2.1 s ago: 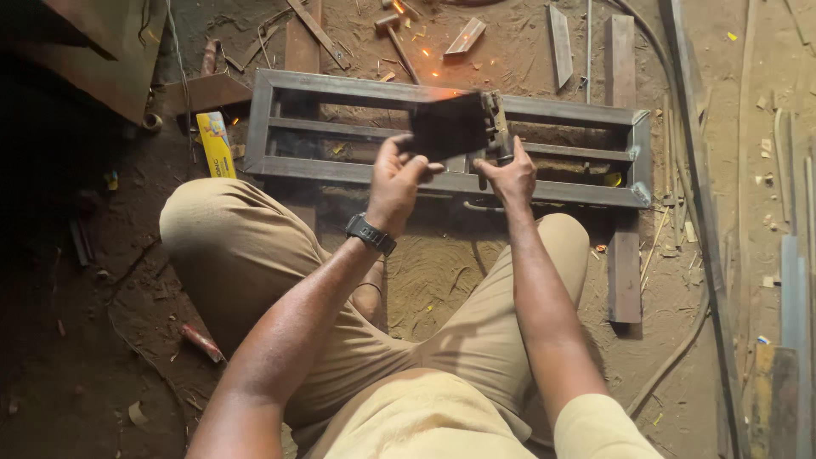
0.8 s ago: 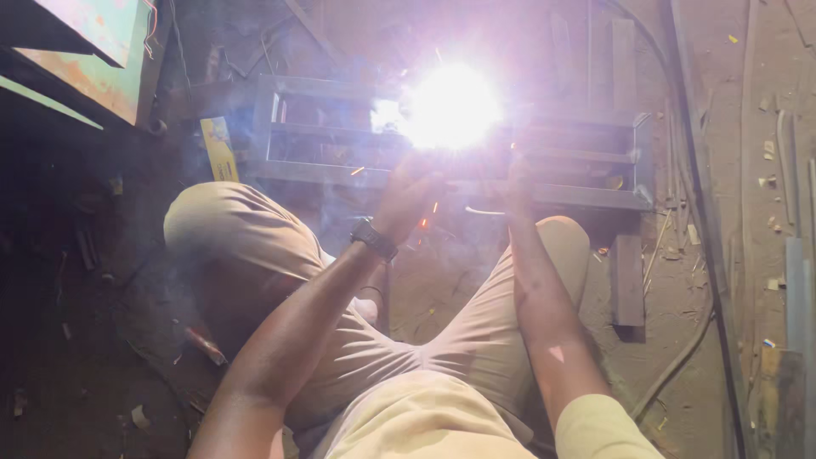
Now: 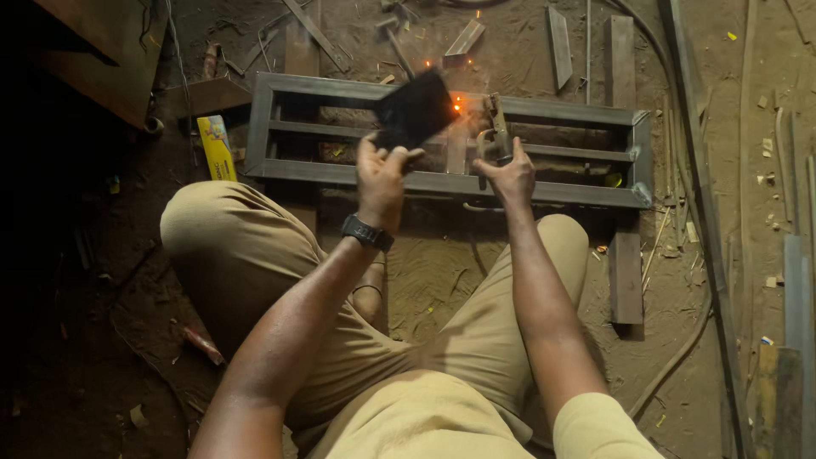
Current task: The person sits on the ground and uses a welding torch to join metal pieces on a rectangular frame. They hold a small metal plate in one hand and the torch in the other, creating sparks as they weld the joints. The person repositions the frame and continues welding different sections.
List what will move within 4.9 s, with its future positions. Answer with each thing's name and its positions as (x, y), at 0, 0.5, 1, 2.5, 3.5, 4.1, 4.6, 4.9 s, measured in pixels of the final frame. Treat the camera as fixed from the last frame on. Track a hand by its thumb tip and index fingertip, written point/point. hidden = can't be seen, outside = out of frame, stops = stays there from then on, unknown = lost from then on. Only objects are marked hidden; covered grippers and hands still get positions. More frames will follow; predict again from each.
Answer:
dark rectangular welding glass: (414, 111) (435, 122) (472, 150) (383, 102) (476, 148) (476, 148) (445, 123) (395, 107)
left hand: (403, 150)/(391, 131) (413, 156)/(406, 136) (440, 175)/(442, 152) (382, 143)/(369, 128) (443, 175)/(445, 152) (443, 176)/(442, 149) (420, 157)/(412, 135) (389, 147)/(375, 132)
right hand: (475, 164)/(520, 138) (475, 168)/(518, 142) (481, 162)/(505, 144) (474, 163)/(519, 137) (484, 155)/(503, 138) (483, 153)/(503, 136) (477, 164)/(521, 137) (474, 165)/(519, 139)

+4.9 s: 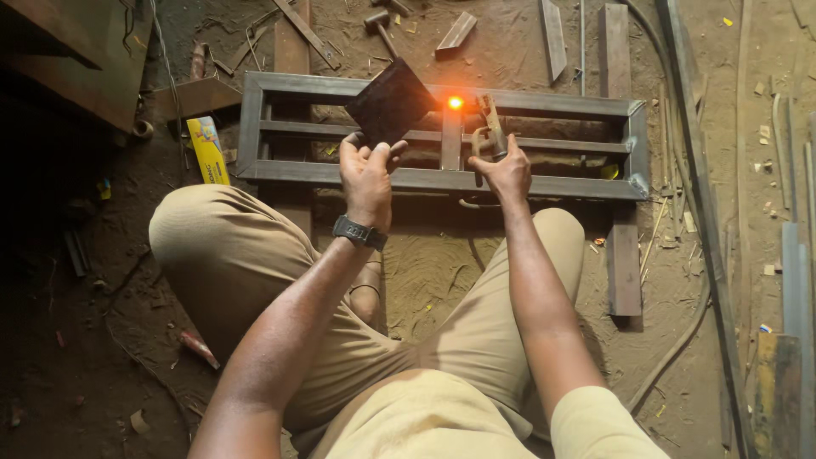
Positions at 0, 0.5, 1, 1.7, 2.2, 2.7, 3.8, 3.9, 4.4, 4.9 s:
dark rectangular welding glass: (390, 103) (469, 144) (469, 144) (470, 144) (470, 145) (469, 146) (450, 127) (475, 146) (461, 134) (384, 108)
welding torch (electrode holder) with cable: (493, 131) (487, 108) hidden hidden hidden hidden (496, 132) (497, 132) (501, 134) (499, 149)
left hand: (385, 144)/(370, 128) (435, 171)/(436, 151) (436, 173)/(437, 151) (437, 172)/(437, 146) (436, 172)/(435, 146) (436, 173)/(433, 145) (421, 163)/(415, 138) (436, 175)/(435, 149) (424, 164)/(420, 141) (382, 151)/(365, 138)
right hand: (470, 161)/(515, 134) (475, 149)/(500, 133) (479, 148)/(500, 138) (481, 148)/(500, 136) (479, 150)/(503, 138) (478, 149)/(498, 142) (473, 161)/(513, 138) (478, 157)/(505, 145) (476, 156)/(515, 134) (475, 183)/(516, 159)

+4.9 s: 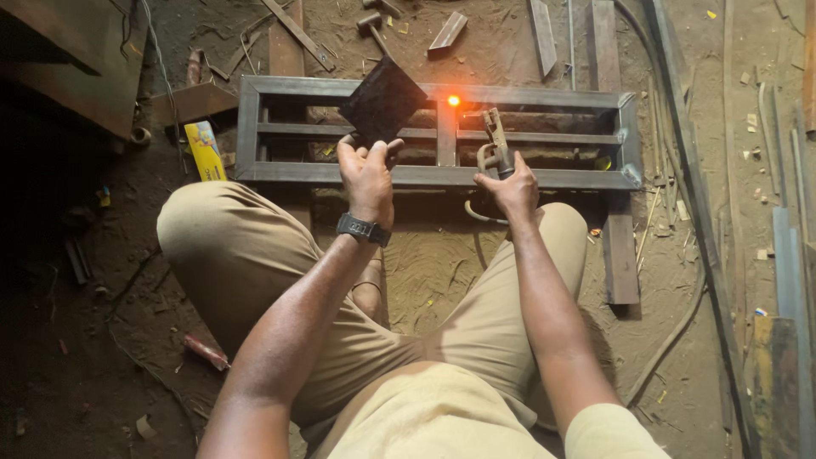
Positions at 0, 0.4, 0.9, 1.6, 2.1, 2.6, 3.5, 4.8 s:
dark rectangular welding glass: (383, 101) (385, 109) (462, 146) (472, 157) (465, 156) (416, 121) (468, 155) (462, 152)
welding torch (electrode holder) with cable: (498, 140) (492, 147) (492, 172) hidden hidden (489, 146) hidden (497, 171)
left hand: (381, 144)/(363, 131) (383, 150)/(368, 137) (432, 175)/(427, 154) (442, 186)/(440, 161) (435, 183)/(430, 160) (405, 160)/(391, 145) (440, 180)/(438, 160) (433, 175)/(430, 157)
right hand: (475, 175)/(516, 150) (474, 186)/(517, 156) (472, 185)/(512, 153) (471, 179)/(499, 157) (472, 184)/(504, 150) (471, 186)/(515, 154) (470, 186)/(505, 158) (471, 187)/(512, 154)

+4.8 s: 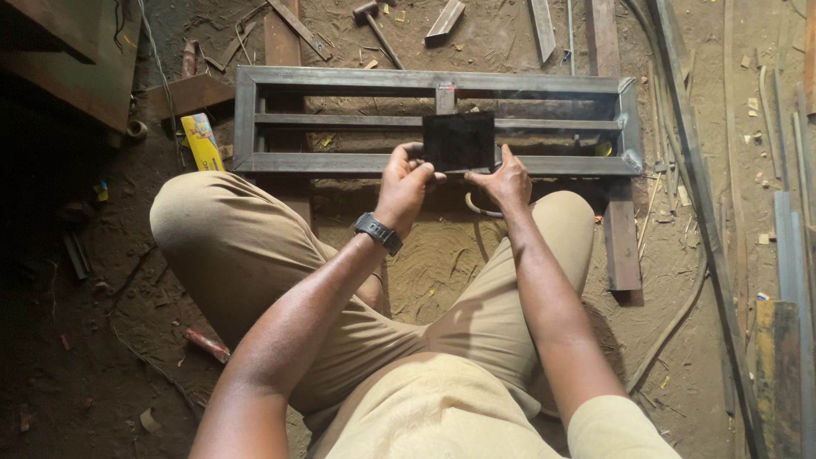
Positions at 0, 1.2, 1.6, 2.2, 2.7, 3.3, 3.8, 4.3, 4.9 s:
dark rectangular welding glass: (459, 142) (425, 121) (407, 114) (462, 149) (462, 148) (424, 123) (463, 149) (461, 147) (389, 105)
welding torch (electrode holder) with cable: (492, 162) (487, 138) (484, 139) hidden hidden (482, 139) hidden hidden (480, 134)
left hand: (430, 165)/(426, 147) (408, 158)/(397, 139) (395, 152)/(382, 137) (432, 172)/(431, 154) (427, 168)/(423, 148) (407, 156)/(398, 139) (433, 172)/(432, 154) (434, 169)/(430, 151) (382, 144)/(368, 131)
right hand: (467, 177)/(508, 144) (468, 174)/(510, 143) (467, 178)/(507, 145) (465, 181)/(502, 147) (466, 176)/(505, 146) (466, 178)/(505, 146) (465, 181)/(494, 154) (464, 180)/(503, 147) (464, 170)/(503, 138)

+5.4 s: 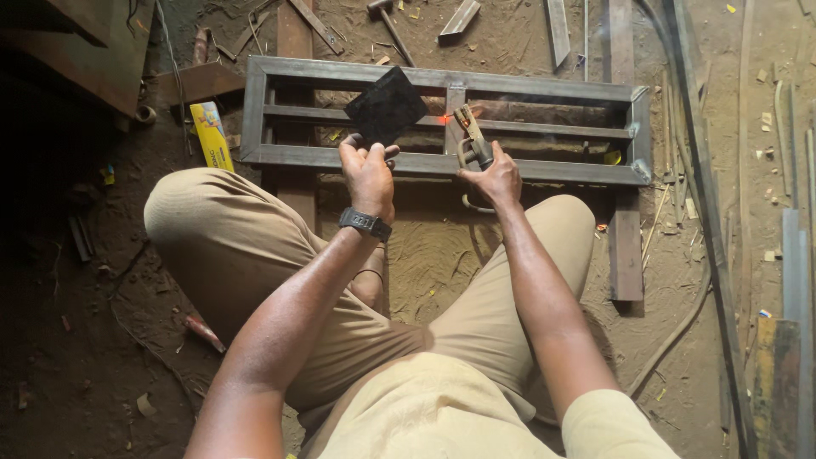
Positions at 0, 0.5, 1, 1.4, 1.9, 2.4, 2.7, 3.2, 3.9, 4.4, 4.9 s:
dark rectangular welding glass: (385, 107) (455, 146) (455, 147) (454, 146) (453, 145) (448, 143) (396, 115) (425, 127) (451, 147) (450, 147) (400, 115)
left hand: (379, 146)/(366, 132) (425, 174)/(425, 155) (428, 172)/(426, 155) (427, 173)/(425, 154) (426, 171)/(423, 154) (422, 169)/(418, 153) (386, 155)/(373, 142) (404, 160)/(396, 143) (423, 173)/(420, 158) (423, 171)/(420, 155) (390, 152)/(376, 138)

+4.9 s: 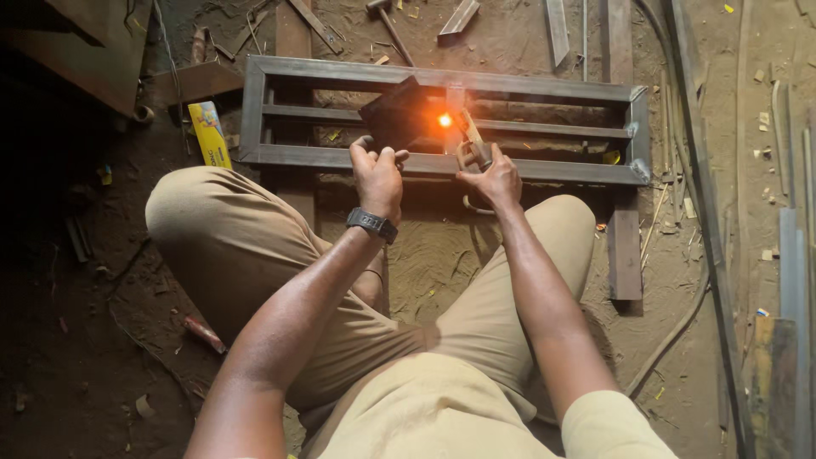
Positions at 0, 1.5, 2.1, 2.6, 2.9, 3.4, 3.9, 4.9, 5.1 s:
dark rectangular welding glass: (400, 113) (449, 144) (398, 119) (407, 133) (427, 142) (442, 159) (456, 175) (452, 175) (418, 149)
welding torch (electrode holder) with cable: (474, 136) hidden (476, 156) (471, 161) (473, 162) hidden hidden hidden (472, 160)
left hand: (390, 150)/(376, 136) (421, 166)/(419, 150) (388, 157)/(377, 144) (395, 170)/(385, 156) (408, 176)/(400, 160) (432, 194)/(433, 179) (429, 197)/(428, 178) (423, 194)/(421, 177) (403, 179)/(395, 165)
right hand: (459, 178)/(497, 143) (456, 183)/(493, 146) (459, 194)/(490, 172) (457, 197)/(487, 177) (457, 200)/(494, 174) (457, 199)/(480, 176) (455, 199)/(477, 181) (454, 198)/(484, 180) (454, 194)/(494, 169)

